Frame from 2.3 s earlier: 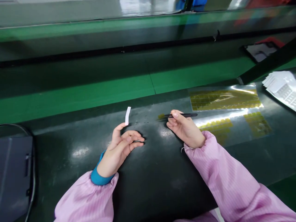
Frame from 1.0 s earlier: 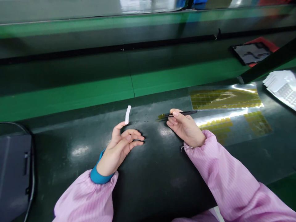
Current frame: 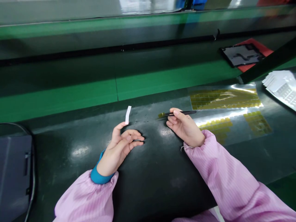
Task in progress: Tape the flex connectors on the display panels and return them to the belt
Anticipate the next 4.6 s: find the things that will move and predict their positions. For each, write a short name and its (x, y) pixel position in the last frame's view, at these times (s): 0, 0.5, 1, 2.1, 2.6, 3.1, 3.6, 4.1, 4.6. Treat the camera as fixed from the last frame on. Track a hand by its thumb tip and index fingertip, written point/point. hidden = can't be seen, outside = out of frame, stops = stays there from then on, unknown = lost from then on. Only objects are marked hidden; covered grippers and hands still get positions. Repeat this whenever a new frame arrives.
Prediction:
black tweezers: (180, 113) (179, 112) (177, 111) (177, 113) (176, 112) (177, 105) (183, 105) hidden hidden
white tape strip: (128, 115) (128, 115) (128, 115) (116, 128) (118, 110) (125, 110) (130, 110) (130, 118) (108, 99)
small yellow tape piece: (161, 115) (161, 112) (160, 112) (159, 116) (158, 115) (158, 108) (162, 95) hidden hidden
display panel with flex cable: (242, 55) (242, 55) (242, 55) (242, 55) (242, 55) (242, 55) (242, 55) (199, 57) (176, 55)
red bubble wrap sleeve: (248, 55) (248, 55) (248, 55) (248, 55) (248, 55) (248, 55) (248, 55) (209, 59) (193, 64)
left hand: (134, 135)/(129, 124) (134, 135)/(129, 124) (134, 135)/(128, 124) (90, 128)/(117, 136) (92, 128)/(122, 119) unknown
right hand: (173, 111)/(171, 111) (178, 105)/(171, 109) (177, 106)/(176, 113) (175, 109)/(172, 112) (173, 109)/(171, 111) (179, 99)/(166, 103) (188, 97)/(166, 97) (195, 78)/(193, 78) (186, 68)/(182, 69)

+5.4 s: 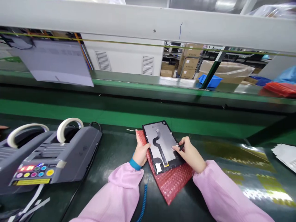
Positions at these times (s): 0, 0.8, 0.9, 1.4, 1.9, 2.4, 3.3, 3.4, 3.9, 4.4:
black tweezers: (182, 146) (191, 172) (190, 172) (205, 168) (192, 190) (190, 203) (189, 203) (189, 204) (188, 203) (197, 178)
white tape strip: (131, 130) (127, 125) (127, 124) (159, 151) (165, 157) (166, 156) (165, 155) (165, 154) (173, 166) (171, 162)
small yellow tape piece: hidden hidden hidden (187, 149) (170, 186) (165, 196) (165, 196) (166, 196) (165, 190) (163, 192)
display panel with flex cable: (163, 146) (165, 167) (165, 166) stops
red bubble wrap sleeve: (166, 162) (165, 170) (165, 168) (167, 166) stops
left hand: (154, 143)/(138, 129) (148, 135)/(131, 129) (147, 134)/(131, 128) (149, 162)/(149, 144) (154, 182)/(162, 161) (154, 179)/(163, 159) (154, 180)/(162, 158) (154, 180)/(162, 158) (155, 187)/(167, 166) (158, 184)/(166, 166)
right hand: (174, 145)/(181, 144) (179, 167)/(188, 171) (179, 166)/(187, 169) (204, 165)/(196, 161) (188, 185)/(192, 193) (184, 200)/(188, 204) (182, 202)/(185, 205) (182, 202)/(185, 205) (181, 202)/(185, 205) (188, 185)/(190, 183)

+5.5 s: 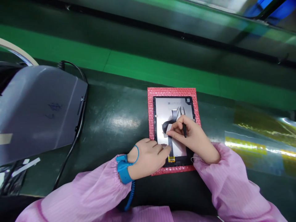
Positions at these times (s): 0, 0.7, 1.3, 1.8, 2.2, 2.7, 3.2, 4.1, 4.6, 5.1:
black tweezers: (184, 125) (182, 122) (183, 111) (209, 119) (211, 118) (206, 117) (205, 119) (202, 102) (207, 63) (192, 81)
white tape strip: (168, 131) (166, 130) (164, 127) (164, 129) (160, 128) (160, 128) (160, 127) (159, 110) (172, 56) (166, 53)
small yellow tape piece: (172, 159) (172, 159) (172, 159) (172, 159) (172, 157) (173, 155) (173, 155) (170, 134) (172, 80) (167, 72)
display panel with flex cable: (175, 131) (175, 131) (175, 131) (175, 131) (174, 128) (171, 127) (171, 128) (167, 108) (181, 53) (188, 42)
red bubble wrap sleeve: (174, 131) (174, 131) (174, 131) (174, 131) (174, 130) (170, 129) (170, 129) (166, 108) (181, 53) (189, 44)
left hand: (163, 151)/(167, 149) (160, 147)/(165, 136) (158, 146)/(164, 137) (154, 144)/(164, 136) (155, 143)/(162, 136) (153, 144)/(162, 136) (153, 145)/(162, 136) (154, 144)/(165, 132) (159, 150)/(165, 142) (157, 144)/(164, 142)
right hand: (167, 133)/(182, 131) (165, 130)/(179, 128) (167, 115)/(178, 113) (201, 114)/(207, 118) (200, 118)/(210, 118) (193, 115)/(203, 115) (191, 117)/(199, 117) (186, 101)/(198, 103) (198, 59)/(208, 61) (180, 82)/(183, 83)

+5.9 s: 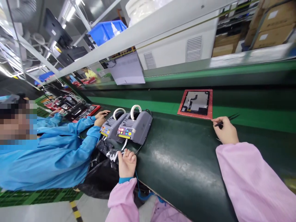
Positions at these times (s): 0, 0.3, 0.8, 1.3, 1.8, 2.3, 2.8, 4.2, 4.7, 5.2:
black tweezers: (225, 121) (225, 123) (226, 152) outside outside outside outside outside outside outside
white tape strip: (125, 144) (125, 144) (206, 144) (198, 121) (219, 127) outside outside outside outside outside
left hand: (119, 147)/(126, 151) (125, 147)/(124, 152) (198, 149)/(196, 142) (193, 128)/(193, 123) (211, 147)/(219, 131) (273, 193)/outside (272, 192)/outside (272, 194)/outside (273, 194)/outside (272, 195)/outside
right hand: (213, 124)/(214, 122) (214, 125)/(215, 123) (217, 156)/(213, 154) unknown

